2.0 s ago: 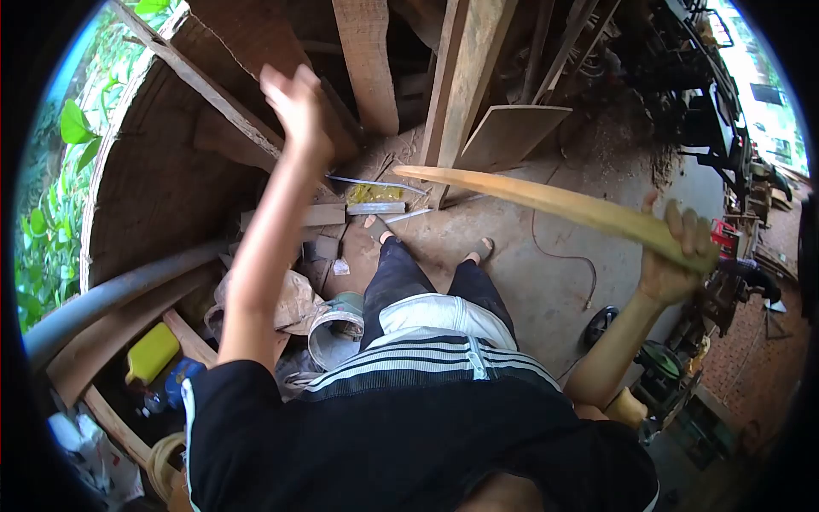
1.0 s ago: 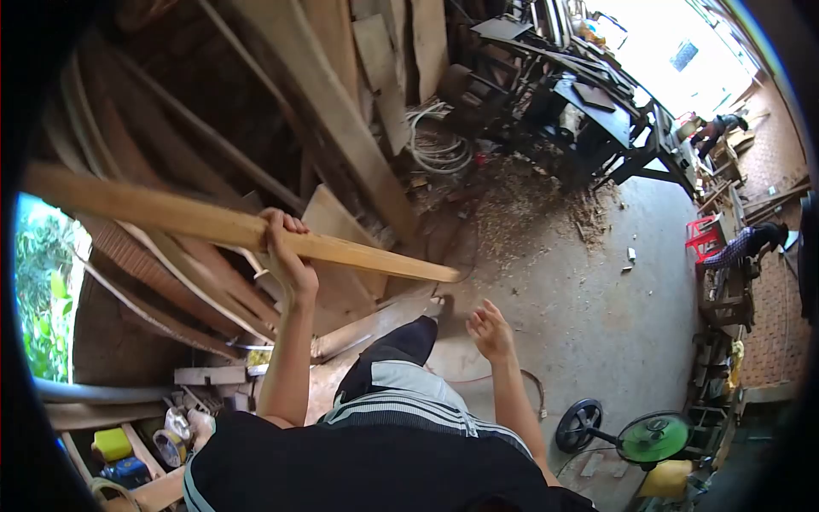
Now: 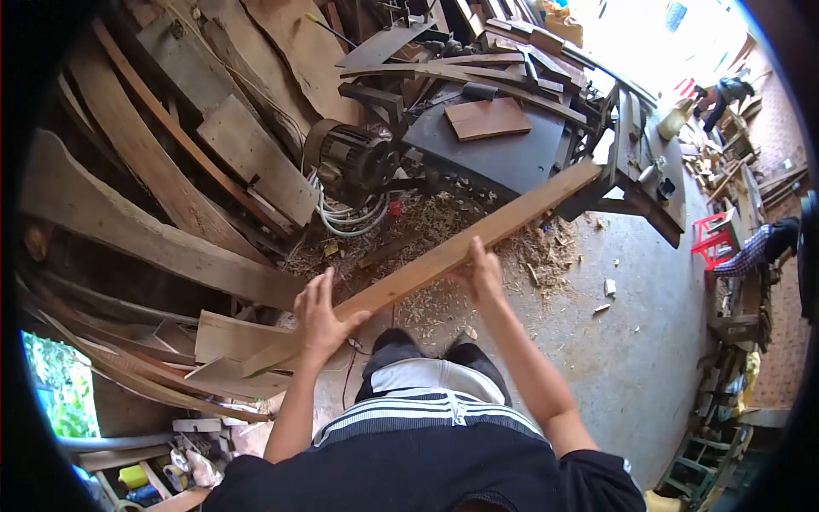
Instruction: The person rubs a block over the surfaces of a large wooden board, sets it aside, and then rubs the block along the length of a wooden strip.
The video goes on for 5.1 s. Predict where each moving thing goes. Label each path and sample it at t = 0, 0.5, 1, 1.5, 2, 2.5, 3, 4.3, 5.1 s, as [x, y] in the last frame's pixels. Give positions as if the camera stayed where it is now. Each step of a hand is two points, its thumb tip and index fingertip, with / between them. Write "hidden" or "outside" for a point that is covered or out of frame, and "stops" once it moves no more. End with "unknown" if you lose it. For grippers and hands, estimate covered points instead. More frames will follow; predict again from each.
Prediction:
long curved wooden strip: [429, 266] [488, 180] [480, 159] [508, 136] [512, 142] [489, 171] [481, 175] [488, 182] [513, 197]
dark sanding block: [480, 91] [480, 91] [480, 91] [480, 91] [480, 91] [474, 83] [468, 75] [509, 140] [513, 287]
left hand: [366, 315]/[330, 271] [352, 295]/[338, 300] [351, 261]/[371, 260] [405, 305]/[417, 302] [462, 360]/[472, 331] [442, 357]/[452, 336] [415, 331]/[414, 313] [437, 325]/[427, 309] [479, 326]/[467, 301]
right hand: [473, 239]/[462, 246] [529, 141]/[515, 146] [543, 97]/[533, 100] [529, 85]/[518, 92] [523, 98]/[513, 110] [476, 96]/[472, 93] [481, 84]/[469, 78] [514, 147]/[500, 132] [523, 283]/[505, 276]

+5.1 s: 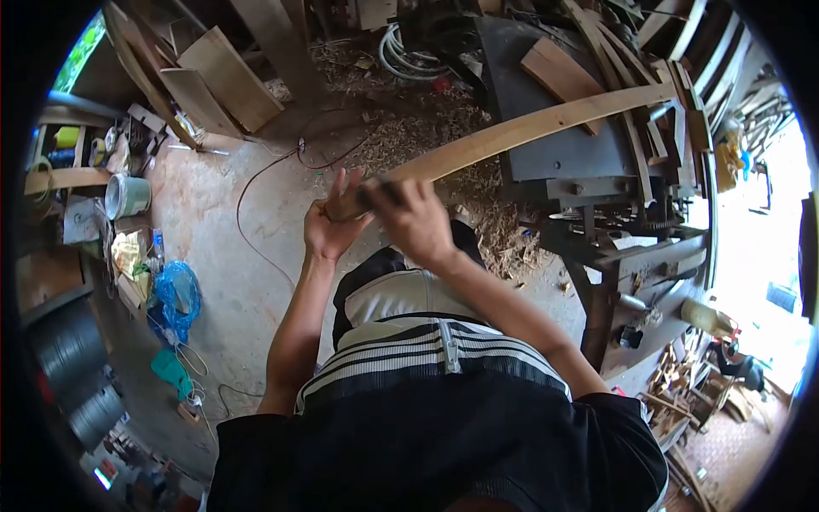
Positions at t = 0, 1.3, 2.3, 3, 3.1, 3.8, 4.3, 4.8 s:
long curved wooden strip: [493, 140] [531, 125] [534, 122] [526, 123] [506, 125] [483, 133] [457, 151] [471, 140]
dark sanding block: [379, 196] [496, 138] [572, 115] [624, 86] [593, 90] [618, 75] [619, 77] [590, 84]
left hand: [329, 199]/[344, 169] [387, 212]/[372, 190] [428, 191]/[428, 164] [438, 185]/[446, 153] [413, 195]/[419, 165] [370, 213]/[375, 181] [355, 214]/[364, 183] [352, 210]/[361, 177]
right hand: [399, 208]/[385, 179] [497, 157]/[491, 137] [574, 127]/[572, 107] [610, 94]/[615, 78] [586, 106]/[590, 86] [605, 84]/[609, 72] [607, 80]/[609, 68] [592, 107]/[593, 102]

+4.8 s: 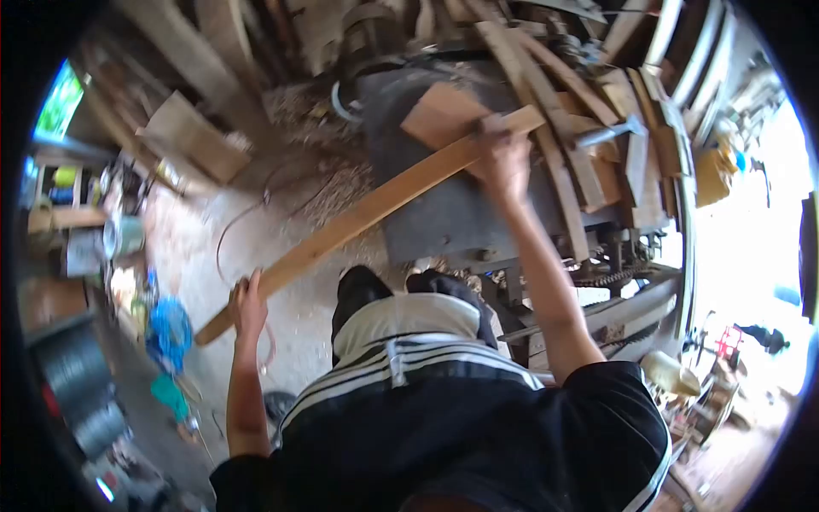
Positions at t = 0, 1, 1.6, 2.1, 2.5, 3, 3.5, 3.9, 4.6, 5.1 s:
long curved wooden strip: [365, 214] [375, 202] [364, 194] [376, 189] [380, 191] [352, 208] [333, 221] [316, 240] [318, 231] [339, 208]
dark sanding block: [490, 131] [545, 121] [433, 142] [456, 131] [493, 121] [547, 87] [334, 212] [359, 186] [339, 198] [415, 142]
left hand: [256, 295]/[258, 269] [252, 291]/[254, 259] [251, 288]/[252, 272] [252, 290]/[251, 276] [254, 292]/[251, 279] [264, 287]/[263, 274] [279, 271]/[280, 259] [259, 290]/[262, 269] [250, 292]/[259, 278] [271, 283]/[271, 264]
right hand: [496, 158]/[496, 151] [519, 141]/[525, 122] [423, 165]/[431, 137] [454, 147]/[464, 129] [477, 138]/[491, 115] [533, 95]/[549, 84] [357, 220]/[349, 199] [360, 211]/[364, 197] [347, 217]/[347, 198] [408, 175]/[413, 150]

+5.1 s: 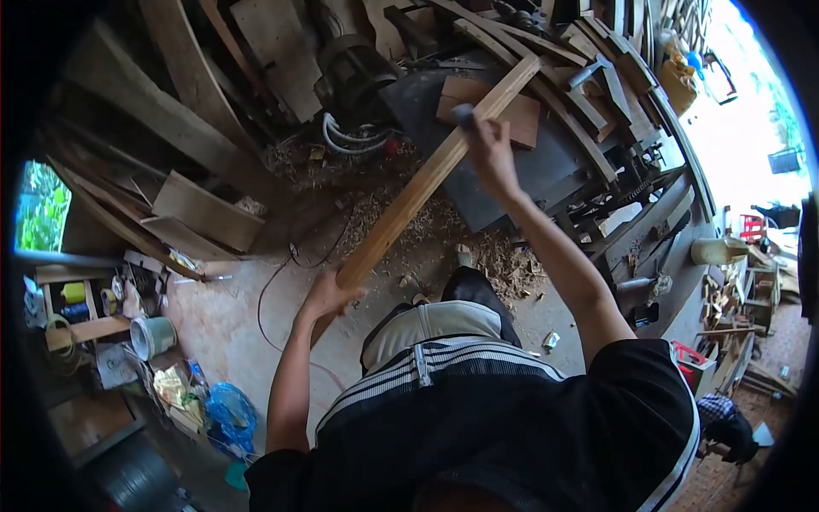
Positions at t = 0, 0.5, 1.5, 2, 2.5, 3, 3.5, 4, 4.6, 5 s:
long curved wooden strip: [412, 198] [420, 191] [421, 191] [421, 193] [424, 189] [426, 191] [427, 188] [429, 185] [419, 196] [420, 205]
dark sanding block: [466, 118] [477, 125] [450, 148] [465, 137] [521, 85] [540, 84] [534, 108] [507, 144] [472, 129] [506, 92]
left hand: [365, 292]/[356, 276] [359, 281]/[349, 259] [345, 305]/[337, 284] [349, 308]/[340, 287] [350, 308]/[342, 288] [360, 303]/[342, 282] [360, 303]/[338, 281] [361, 303]/[339, 280] [355, 308]/[344, 285] [366, 300]/[342, 288]
right hand: [468, 146]/[467, 124] [481, 154]/[478, 131] [483, 151]/[474, 139] [493, 145]/[482, 129] [526, 107]/[528, 91] [536, 93]/[551, 79] [531, 125]/[546, 103] [514, 156]/[522, 124] [496, 135]/[494, 109] [501, 105]/[512, 84]

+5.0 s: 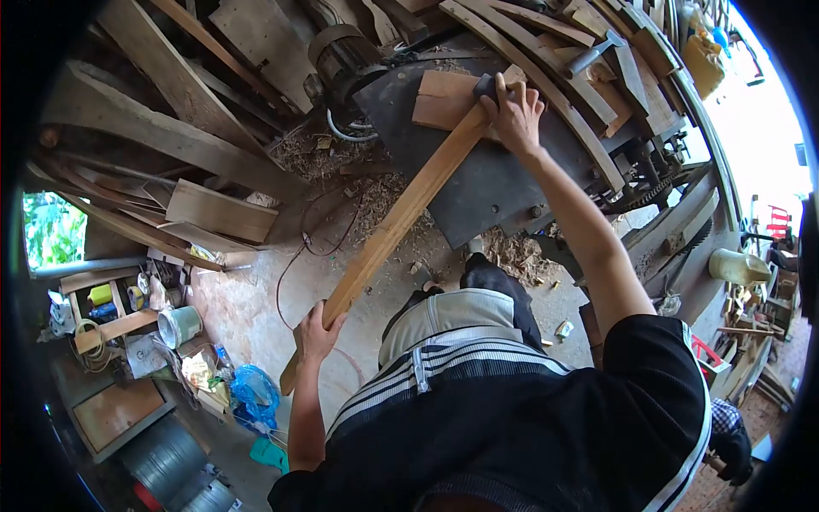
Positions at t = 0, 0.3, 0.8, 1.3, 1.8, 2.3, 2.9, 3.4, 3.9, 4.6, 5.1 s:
long curved wooden strip: [401, 218] [406, 212] [408, 209] [401, 216] [389, 216] [392, 217] [396, 209] [387, 213] [389, 220] [375, 248] [363, 259]
dark sanding block: [488, 88] [448, 138] [470, 102] [500, 72] [406, 172] [439, 139] [502, 53] [393, 152] [400, 170] [415, 154] [407, 159]
left hand: [347, 317]/[326, 304] [347, 314]/[329, 306] [346, 311]/[327, 300] [343, 311]/[323, 293] [326, 320]/[321, 288] [328, 316]/[322, 288] [330, 323]/[331, 301] [345, 324]/[343, 330] [352, 326]/[347, 334] [354, 331]/[348, 333] [351, 332]/[343, 329]
right hand: [483, 104]/[495, 79] [457, 149]/[455, 118] [480, 109]/[487, 83] [494, 89]/[504, 72] [426, 174]/[424, 147] [447, 148]/[445, 124] [493, 63]/[508, 52] [410, 160]/[409, 128] [420, 158]/[418, 132] [433, 159]/[426, 138] [430, 164]/[430, 145]

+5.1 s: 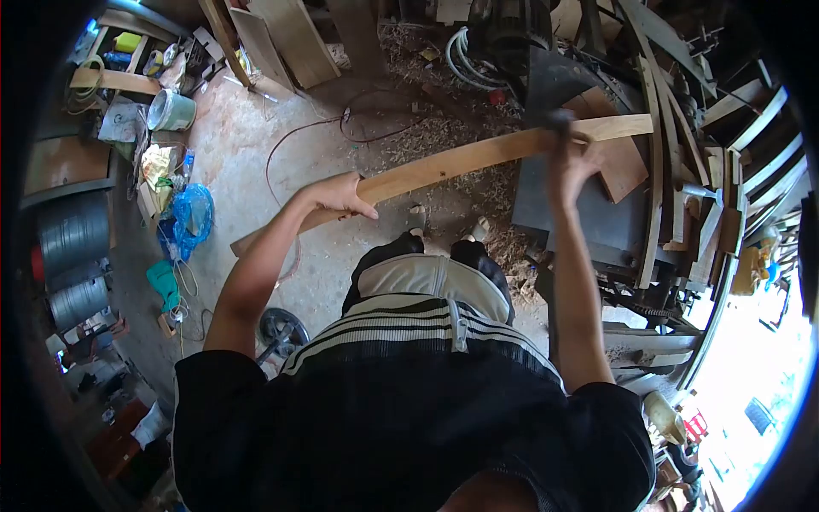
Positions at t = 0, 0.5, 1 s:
long curved wooden strip: [442, 166] [463, 78] [563, 56]
dark sanding block: [558, 129] [610, 192] hidden
left hand: [374, 219]/[365, 210] [410, 156]/[399, 141] [387, 59]/outside
right hand: [554, 147]/[568, 136] [517, 122]/[548, 95] [535, 28]/[545, 15]

